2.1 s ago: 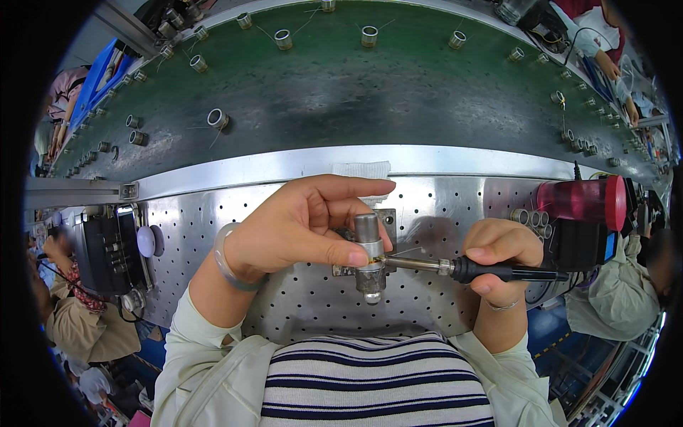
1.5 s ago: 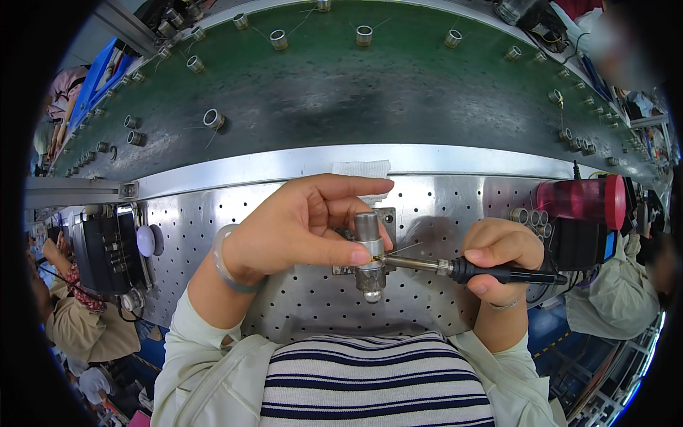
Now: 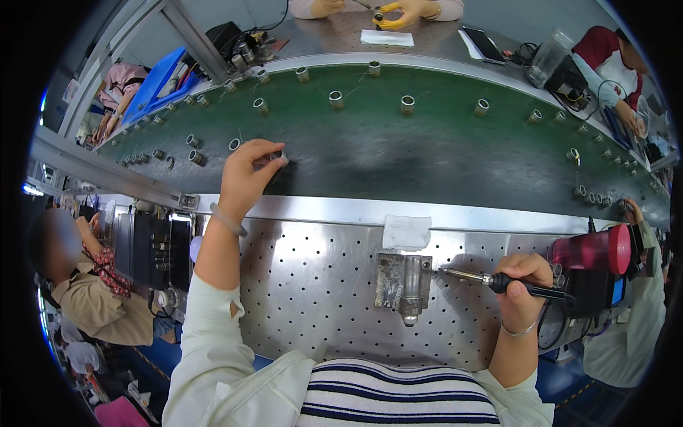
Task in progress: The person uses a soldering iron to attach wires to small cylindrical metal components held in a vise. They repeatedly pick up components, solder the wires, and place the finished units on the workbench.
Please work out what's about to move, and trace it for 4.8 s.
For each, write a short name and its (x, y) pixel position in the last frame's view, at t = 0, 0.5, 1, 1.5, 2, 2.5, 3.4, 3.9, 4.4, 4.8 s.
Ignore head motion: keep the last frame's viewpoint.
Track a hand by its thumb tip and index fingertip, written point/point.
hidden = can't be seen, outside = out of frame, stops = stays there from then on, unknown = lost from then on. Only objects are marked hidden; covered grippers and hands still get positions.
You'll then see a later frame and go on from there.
black soldering iron: (502, 283) (502, 302) (486, 306) (484, 307) (492, 301) (489, 301) (489, 301) (500, 297) (516, 282) (506, 273)
wired metal cylinder: (280, 159) (410, 279) (411, 285) (412, 285) (412, 285) (412, 285) (413, 284) (412, 284) (246, 139) (234, 151)
left hand: (281, 164)/(284, 147) (407, 280)/(429, 258) (409, 283)/(432, 249) (410, 296)/(431, 247) (405, 290)/(427, 240) (408, 290)/(429, 240) (411, 290)/(429, 238) (409, 287)/(431, 239) (255, 140)/(244, 118) (324, 171)/(329, 147)
right hand: (510, 286)/(510, 271) (505, 309)/(511, 290) (481, 316)/(491, 293) (479, 318)/(489, 296) (492, 310)/(499, 289) (485, 312)/(495, 289) (485, 313)/(495, 289) (501, 303)/(507, 283) (523, 282)/(522, 272) (504, 270)/(507, 261)

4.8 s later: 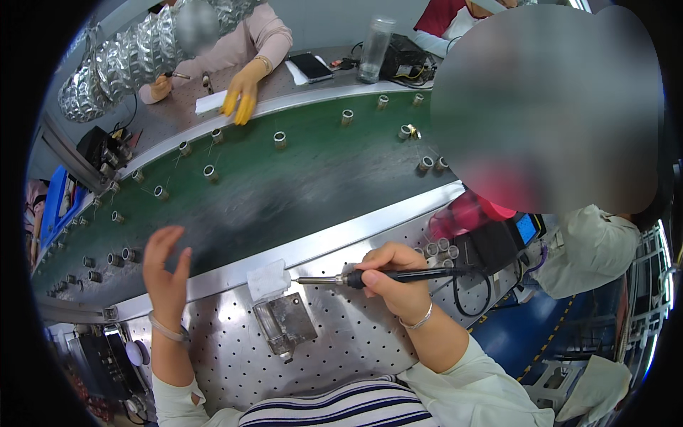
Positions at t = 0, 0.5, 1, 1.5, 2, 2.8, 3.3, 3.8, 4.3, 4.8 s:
black soldering iron: (365, 279) (359, 300) (347, 310) (352, 296) (410, 255) (387, 256) (380, 269) (358, 314) (354, 316) (353, 317)
bunch of metal cylinders: (434, 164) (434, 164) (377, 176) (303, 193) (245, 221) stops
wired metal cylinder: hidden hidden hidden hidden hidden (236, 234) (257, 285) (277, 324) stops
left hand: (186, 253)/(180, 231) (402, 179)/(414, 157) (451, 167)/(452, 164) (307, 215)/(316, 198) (340, 223)/(356, 210) (238, 242)/(232, 232) (265, 296)/(266, 273) (262, 324)/(273, 288) (269, 330)/(263, 321) (268, 341)/(263, 326)
right hand: (361, 277)/(362, 268) (337, 279)/(347, 272) (333, 289)/(341, 282) (332, 283)/(339, 274) (395, 243)/(406, 238) (369, 248)/(375, 242) (377, 263)/(379, 257) (363, 319)/(361, 301) (357, 323)/(354, 304) (356, 330)/(352, 303)

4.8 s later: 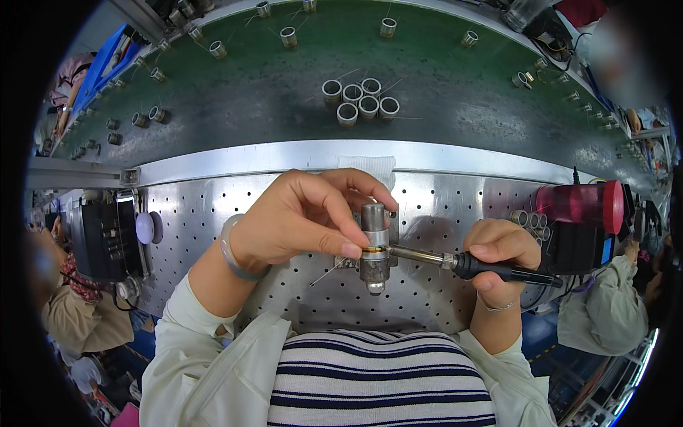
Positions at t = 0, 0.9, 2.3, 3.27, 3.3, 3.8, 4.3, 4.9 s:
black soldering iron: (470, 266) (472, 265) (478, 265) (482, 262) (484, 262) (475, 264) (485, 258) (479, 260)
wired metal cylinder: (375, 242) (378, 242) (404, 237) (406, 237) (406, 237) (402, 238) (393, 242) (395, 240)
left hand: (354, 262)/(358, 241) (369, 243)/(399, 180) (378, 252)/(407, 181) (377, 251)/(407, 178) (378, 251)/(407, 178) (377, 250)/(407, 177) (383, 236)/(406, 180) (389, 239)/(402, 180)
right hand: (465, 282)/(477, 249) (470, 281)/(480, 250) (470, 282)/(483, 255) (473, 280)/(486, 252) (475, 280)/(487, 251) (472, 281)/(483, 252) (483, 273)/(491, 244) (475, 274)/(487, 247)

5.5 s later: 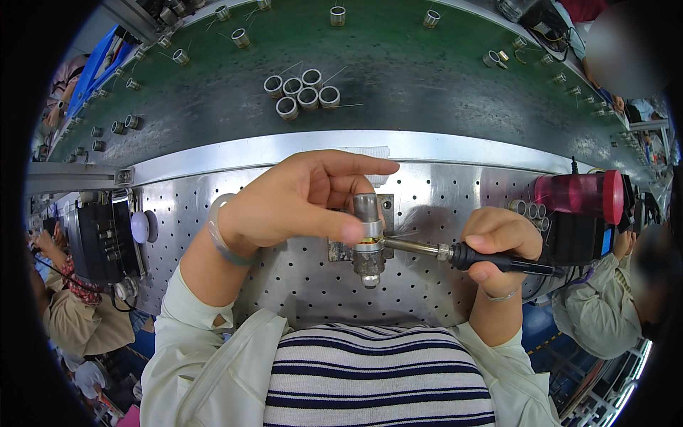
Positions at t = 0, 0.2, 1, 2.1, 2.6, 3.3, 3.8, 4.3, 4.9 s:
black soldering iron: (465, 256) (465, 256) (477, 253) (467, 233) (477, 240) (471, 254) (471, 261) (459, 264) (468, 248)
wired metal cylinder: (369, 233) (368, 234) (367, 233) hidden hidden (132, 122) stops
wired metal cylinder: (273, 86) (273, 86) (273, 86) (216, 87) (355, 197) (363, 239) stops
left hand: (367, 240)/(393, 168) (364, 248)/(392, 172) (368, 246)/(396, 176) (208, 100)/(204, 97) (318, 206)/(334, 145) (349, 238)/(381, 162) (360, 239)/(381, 163) (359, 240)/(389, 175) (362, 242)/(386, 182)
right hand: (460, 270)/(474, 240) (459, 273)/(471, 243) (478, 265)/(486, 241) (444, 240)/(451, 223) (453, 248)/(460, 229) (474, 260)/(479, 240) (471, 268)/(476, 248) (459, 271)/(466, 248) (473, 258)/(479, 235)

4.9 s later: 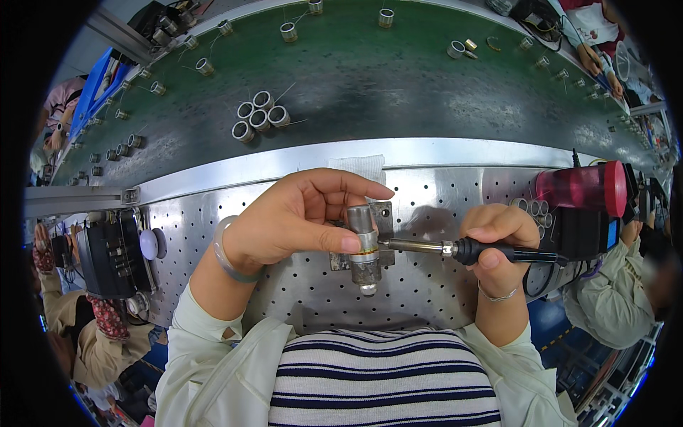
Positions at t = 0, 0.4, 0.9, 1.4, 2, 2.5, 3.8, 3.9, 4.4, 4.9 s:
black soldering iron: (470, 251) (466, 252) (541, 214) (584, 213) (535, 204) (508, 198) (503, 203) (499, 205) hidden hidden
wired metal cylinder: (364, 243) (364, 243) (366, 191) (498, 206) hidden hidden hidden hidden hidden hidden
wired metal cylinder: hidden hidden (170, 270) (170, 270) (170, 270) (198, 248) (325, 368) (380, 370) hidden hidden
left hand: (364, 250)/(386, 190) (361, 249)/(384, 192) (360, 195)/(375, 140) (479, 221)/(501, 180) (147, 255)/(141, 235) (198, 252)/(196, 234) (313, 372)/(318, 339) (373, 373)/(379, 332) (596, 284)/(601, 284) (600, 291)/(604, 288)
right hand: (474, 260)/(480, 237) (471, 256)/(474, 235) (572, 230)/(552, 212) (601, 228)/(588, 216) (559, 211)/(544, 205) (527, 199)/(518, 191) (510, 198)/(508, 194) (488, 185)/(485, 194) (475, 188)/(472, 188) (446, 188)/(450, 189)

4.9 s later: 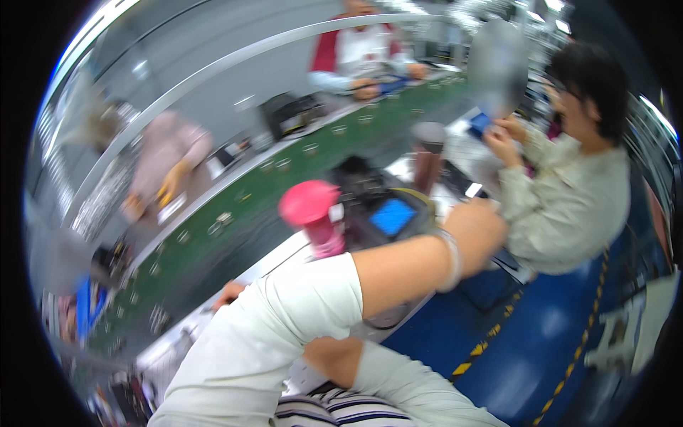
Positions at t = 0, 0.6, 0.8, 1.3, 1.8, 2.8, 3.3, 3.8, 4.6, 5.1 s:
black soldering iron: hidden (246, 297) (244, 291) (236, 303) (227, 327) stops
wired metal cylinder: (172, 311) (172, 311) (165, 318) (202, 331) (216, 351) (205, 347) (206, 347) (207, 347) (215, 350) (223, 352)
left hand: (478, 245)/(482, 237) (162, 334)/(157, 332) (159, 327)/(156, 321) (181, 328)/(187, 329) (190, 340)/(206, 315) (193, 351)/(188, 343) unknown
right hand: (234, 303)/(238, 302) (240, 293)/(243, 292) (238, 287)/(243, 288) (232, 298)/(238, 295) (226, 324)/(228, 317) (229, 336)/(226, 323) (230, 340)/(224, 324) (231, 341)/(223, 324) (230, 336)/(226, 322) (229, 335)/(224, 321)

